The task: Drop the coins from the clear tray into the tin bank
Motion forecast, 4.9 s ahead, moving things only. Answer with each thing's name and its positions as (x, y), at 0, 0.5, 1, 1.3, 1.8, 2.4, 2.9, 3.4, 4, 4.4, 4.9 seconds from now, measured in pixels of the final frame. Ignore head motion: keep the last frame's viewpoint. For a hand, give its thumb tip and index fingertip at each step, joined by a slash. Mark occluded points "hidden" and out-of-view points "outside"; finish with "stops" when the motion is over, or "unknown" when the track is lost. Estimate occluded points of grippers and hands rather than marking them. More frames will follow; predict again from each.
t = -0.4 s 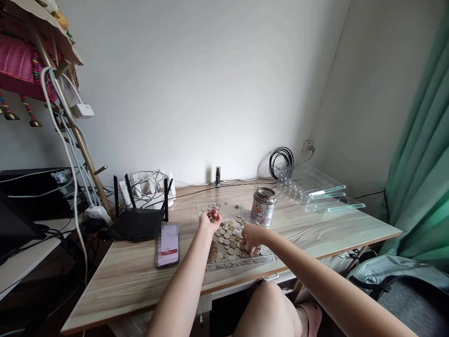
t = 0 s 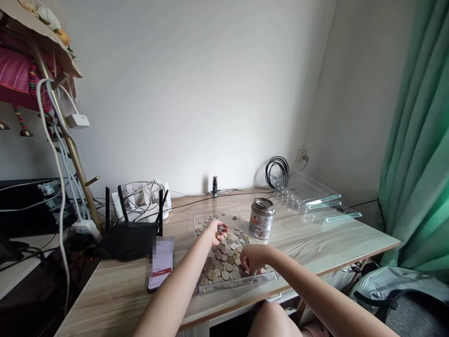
left hand: (223, 224)/(223, 224) (227, 224)/(230, 232) (225, 232)/(228, 229) (227, 228)/(229, 228) (225, 221)/(228, 222) (225, 227)/(228, 227) (226, 221)/(230, 225) (226, 233)/(229, 228) (227, 222)/(231, 226) (226, 230)/(229, 227) (228, 222)/(232, 228)
right hand: (253, 276)/(250, 276) (227, 230)/(229, 236) (269, 201)/(265, 201) (267, 203)/(263, 203) (224, 226)/(224, 228) (266, 203)/(264, 202) (229, 226)/(226, 224) (267, 199)/(264, 200) (231, 223)/(228, 221) (259, 199)/(256, 200) (249, 205)/(246, 204)

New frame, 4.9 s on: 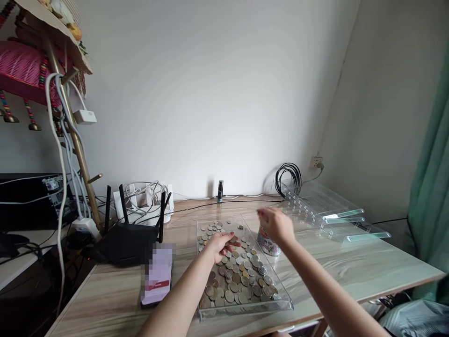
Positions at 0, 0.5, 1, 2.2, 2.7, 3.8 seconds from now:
handful of coins: (229, 246) (227, 245) (229, 245) (224, 236) hidden hidden
left hand: (234, 232)/(238, 239) (230, 236)/(234, 235) (225, 226)/(235, 234) (214, 216)/(231, 222) (216, 217)/(227, 218) (233, 304)/(232, 284)
right hand: (258, 214)/(255, 212) (252, 214)/(251, 216) (258, 211)/(257, 212) (224, 244)/(220, 245) (275, 209)/(272, 211) (249, 291)/(248, 274)

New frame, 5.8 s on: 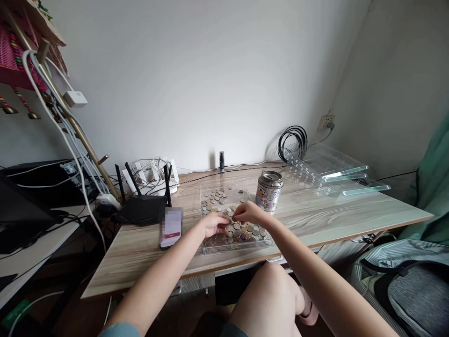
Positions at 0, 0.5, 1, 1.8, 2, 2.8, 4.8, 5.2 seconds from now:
handful of coins: (224, 219) (209, 209) (207, 206) (225, 209) stops
left hand: (229, 223)/(229, 221) (213, 204)/(211, 203) (208, 201)/(206, 198) (226, 205)/(231, 203) (227, 207)/(232, 204) (228, 201)/(230, 203) stops
right hand: (232, 222)/(233, 222) (238, 221)/(237, 222) (218, 245)/(219, 247) (267, 174)/(265, 174) (274, 174)/(272, 174) (230, 209)/(228, 206) (275, 177)/(276, 180) (272, 176)/(272, 177)

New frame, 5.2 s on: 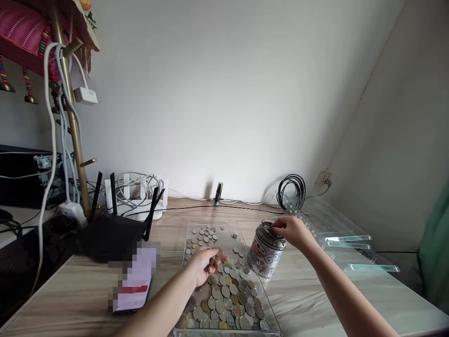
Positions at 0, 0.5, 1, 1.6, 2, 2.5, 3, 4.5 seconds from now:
handful of coins: (213, 263) (212, 256) (215, 246) (220, 238) (219, 242) (222, 238) (219, 244) (220, 245)
left hand: (217, 250)/(221, 253) (215, 242)/(217, 250) (216, 236)/(220, 242) (222, 230)/(224, 235) (221, 237)/(225, 236) (224, 233)/(225, 234) (221, 238)/(225, 236) (222, 243)/(225, 237)
right hand: (274, 228)/(274, 229) (254, 252)/(260, 267) (242, 232)/(245, 241) (225, 234)/(225, 235) (273, 215)/(271, 216) (241, 221)/(236, 218) (253, 215)/(250, 216) (275, 215)/(271, 214)

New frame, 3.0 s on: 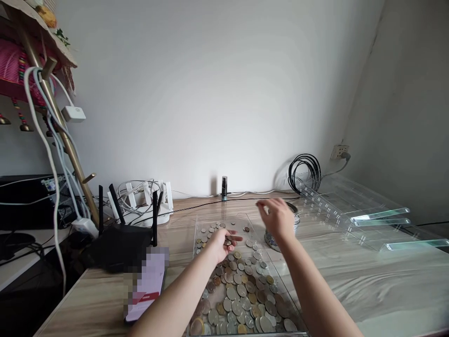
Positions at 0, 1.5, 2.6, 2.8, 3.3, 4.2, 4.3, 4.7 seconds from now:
left hand: (231, 234)/(235, 232) (232, 239)/(234, 232) (229, 229)/(233, 231) (224, 228)/(227, 226) (221, 226)/(223, 223) (230, 230)/(231, 223) (232, 230)/(233, 223) (232, 229)/(235, 229)
right hand: (260, 205)/(257, 206) (285, 201)/(282, 201) (233, 235)/(235, 237) (237, 229)/(238, 235) (235, 245)/(233, 245) (236, 224)/(231, 224) (231, 230)/(227, 230) (284, 204)/(280, 203)

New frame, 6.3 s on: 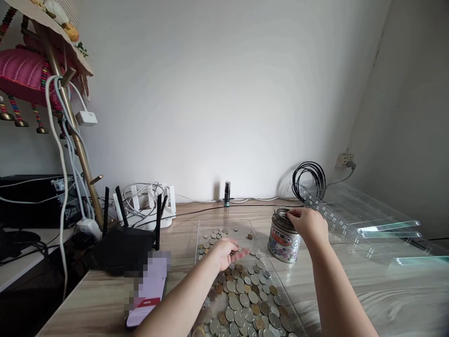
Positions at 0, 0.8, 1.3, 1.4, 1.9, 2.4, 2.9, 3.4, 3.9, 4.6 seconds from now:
handful of coins: (234, 253) (228, 247) (231, 246) (228, 242) (229, 246) (228, 246) hidden hidden hidden hidden
left hand: (238, 249)/(238, 241) (231, 242)/(232, 236) (227, 229)/(236, 232) (222, 224)/(233, 228) (222, 225)/(234, 230) (223, 225)/(236, 231) (220, 219)/(235, 221) (239, 240)/(243, 241) (237, 256)/(231, 248) (248, 330)/(241, 298)
right hand: (289, 215)/(287, 216) (268, 211)/(265, 211) (280, 208)/(276, 207) (259, 216)/(255, 215) (256, 218)/(250, 217) (289, 211)/(286, 209) (234, 240)/(228, 244) (289, 215)/(286, 215) (234, 241)/(231, 233) (243, 306)/(242, 288)

